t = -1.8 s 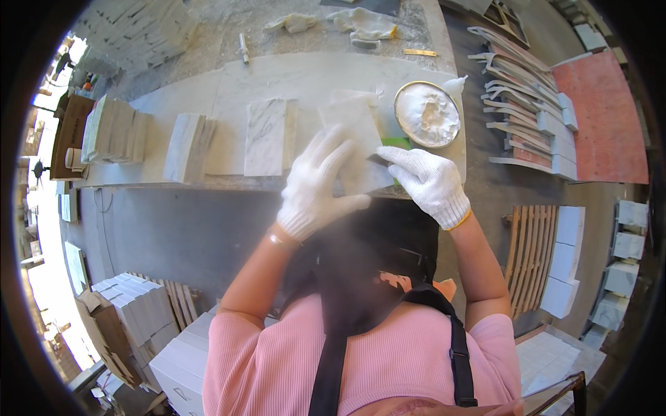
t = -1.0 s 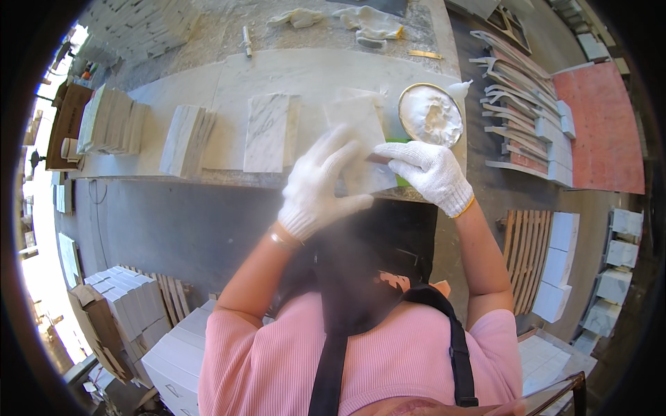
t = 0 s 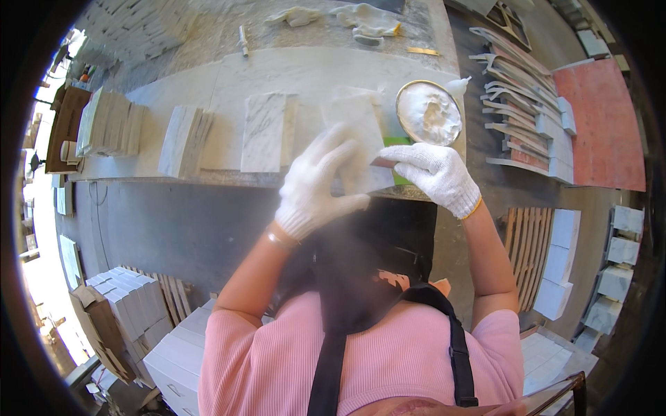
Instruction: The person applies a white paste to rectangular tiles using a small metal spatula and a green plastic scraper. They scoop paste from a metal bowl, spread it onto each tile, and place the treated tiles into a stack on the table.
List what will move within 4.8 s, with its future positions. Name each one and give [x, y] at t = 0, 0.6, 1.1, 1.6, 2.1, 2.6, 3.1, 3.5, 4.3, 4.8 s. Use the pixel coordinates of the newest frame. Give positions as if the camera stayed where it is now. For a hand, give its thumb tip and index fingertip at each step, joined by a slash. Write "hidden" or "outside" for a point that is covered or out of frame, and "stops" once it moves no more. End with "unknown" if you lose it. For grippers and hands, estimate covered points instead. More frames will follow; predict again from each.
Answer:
small metal spatula: [386, 162] [380, 164] [383, 186] [449, 118] [434, 127] [379, 175] [445, 122] [440, 121] [444, 124] [447, 125]
small gray sanding pad: [368, 38] [368, 38] [368, 38] [368, 38] [368, 38] [368, 38] [368, 38] [368, 38] [387, 121] [366, 150]
left hand: [360, 199]/[352, 143] [358, 198]/[350, 143] [355, 198]/[347, 143] [369, 260]/[387, 234] [375, 219]/[383, 180] [344, 225]/[345, 199] [374, 234]/[386, 201] [363, 213]/[365, 176] [372, 209]/[349, 149] [368, 199]/[346, 141]
right hand: [397, 168]/[385, 153] [390, 170]/[376, 153] [398, 192]/[384, 177] [457, 127]/[454, 113] [441, 138]/[437, 123] [395, 180]/[381, 166] [449, 131]/[445, 124] [421, 91]/[424, 81] [407, 130]/[403, 117] [399, 161]/[369, 148]

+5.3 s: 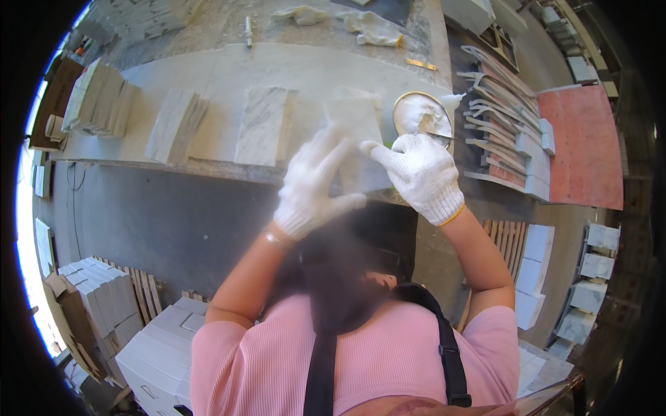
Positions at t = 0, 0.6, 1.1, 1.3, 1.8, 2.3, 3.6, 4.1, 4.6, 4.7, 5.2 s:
white marble tile: [356, 145] [358, 147] [358, 148] [357, 146] [374, 179] [410, 199] [411, 235] [430, 223] [428, 234] stops
small gray sanding pad: [367, 148] [386, 57] [385, 75] stops
left hand: [359, 199]/[346, 141] [355, 205]/[340, 145] [311, 185]/[316, 171] [312, 180]/[317, 171] [332, 187]/[339, 172] [388, 183]/[404, 183] [410, 221]/[412, 213] [408, 211]/[412, 194] [411, 219]/[415, 203] [412, 221]/[414, 202] [414, 227]/[416, 205]
right hand: [393, 161]/[369, 147] [393, 69]/[393, 60] [398, 153]/[401, 132] [381, 172]/[384, 148] [394, 216]/[396, 187] [421, 240]/[426, 205] [455, 213]/[447, 198] [450, 249]/[443, 225] [439, 266]/[440, 246] [435, 263]/[438, 245] [424, 259]/[429, 241]

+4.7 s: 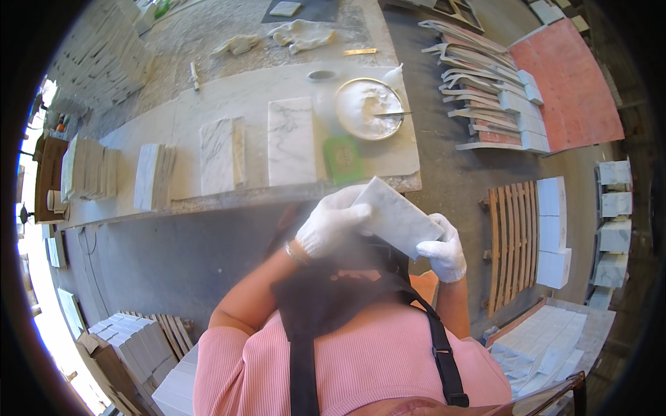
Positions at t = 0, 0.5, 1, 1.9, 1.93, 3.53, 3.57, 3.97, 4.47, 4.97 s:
white marble tile: [396, 217] [395, 219] [378, 214] [362, 209] [362, 209] [373, 158] stops
small metal spatula: [391, 114] [391, 114] [391, 114] [391, 114] [391, 114] [395, 106] [395, 107] [399, 106] [396, 103] [397, 99]
left hand: [371, 208]/[377, 189] [375, 214]/[379, 192] [368, 197]/[373, 180] [349, 191]/[358, 181] [350, 191]/[358, 181] [355, 147]/[361, 150] [355, 147]/[361, 150] [353, 148]/[361, 154] [357, 149]/[360, 151] [356, 146]/[361, 145]
right hand: [420, 246]/[422, 226] [410, 244]/[412, 225] [391, 239]/[381, 224] [363, 174]/[364, 154] [370, 172]/[369, 155] [411, 115]/[407, 108] [411, 115]/[407, 109] [417, 114]/[408, 109] [417, 116]/[410, 106] [421, 116]/[414, 105]

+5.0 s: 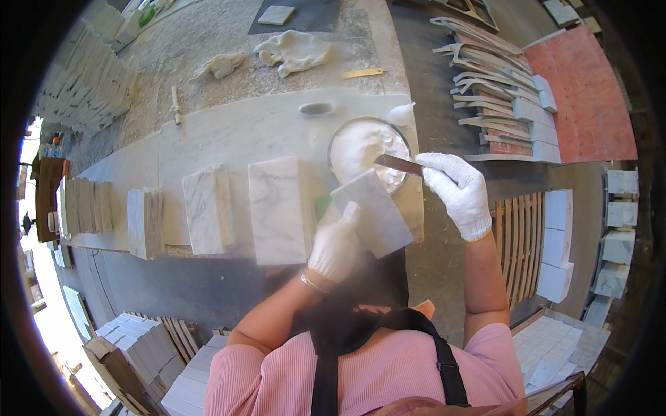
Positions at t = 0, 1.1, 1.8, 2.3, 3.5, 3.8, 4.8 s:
small white squeeze bottle: [401, 113] [401, 113] [426, 175] [420, 179] [422, 176] [430, 120] [396, 112]
right hand: [430, 172]/[423, 156] [408, 121]/[413, 106] [422, 186]/[417, 164] [414, 191]/[408, 170] [413, 190]/[411, 167] [424, 129]/[426, 111] [411, 164]/[411, 151]

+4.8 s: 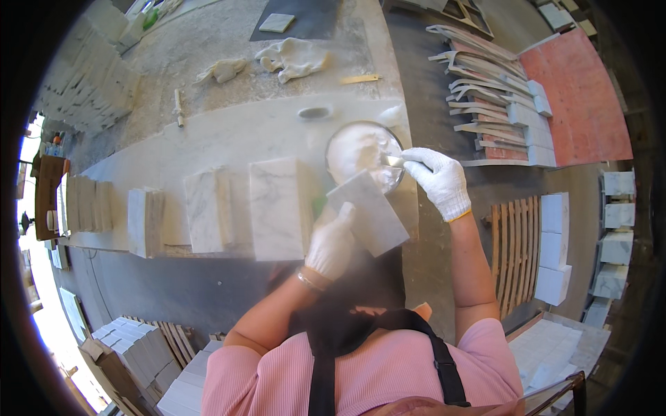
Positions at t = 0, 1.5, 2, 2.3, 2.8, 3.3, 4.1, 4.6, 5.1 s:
white marble tile: [367, 213] [368, 213] [367, 180] [349, 138] [282, 220] [301, 219] [300, 217] [303, 217] [311, 233]
small metal spatula: [395, 161] [399, 162] [423, 180] [414, 193] [394, 221] [335, 235] [310, 245] [320, 238] [354, 225]
left hand: [348, 205]/[352, 201] [350, 201]/[355, 191] [369, 170]/[375, 160] [350, 149]/[352, 135] [305, 203]/[321, 183] [307, 247]/[299, 193] [306, 246]/[292, 194] [310, 249]/[294, 195] [308, 260]/[301, 213]
right hand: [406, 166]/[405, 153] [420, 169]/[420, 155] [434, 181]/[437, 161] [426, 186]/[431, 163] [411, 208]/[408, 198] [360, 221]/[357, 200] [346, 231]/[342, 210] [354, 224]/[350, 204] [362, 220]/[357, 201]

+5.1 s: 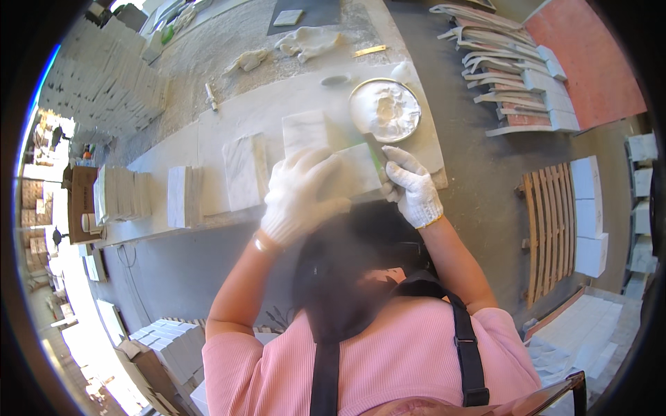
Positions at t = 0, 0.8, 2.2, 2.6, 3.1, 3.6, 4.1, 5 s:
white marble tile: [341, 175] [334, 177] [337, 172] [337, 173] [339, 173] [334, 172] [333, 167] [311, 161]
small metal spatula: [377, 151] [357, 150] [376, 175] [376, 194] [374, 194] [365, 179] [397, 168] [334, 161]
left hand: [341, 203]/[331, 156] [339, 205]/[329, 159] [336, 202]/[330, 159] [337, 203]/[331, 160] [338, 204]/[332, 161] [335, 203]/[332, 161] [328, 194]/[333, 164] [318, 162]/[316, 152]
right hand: [389, 164]/[382, 150] [370, 167]/[357, 153] [385, 198]/[391, 181] [384, 204]/[390, 185] [383, 207]/[386, 187] [370, 189]/[372, 171] [407, 181]/[402, 179] [362, 157]/[341, 147]

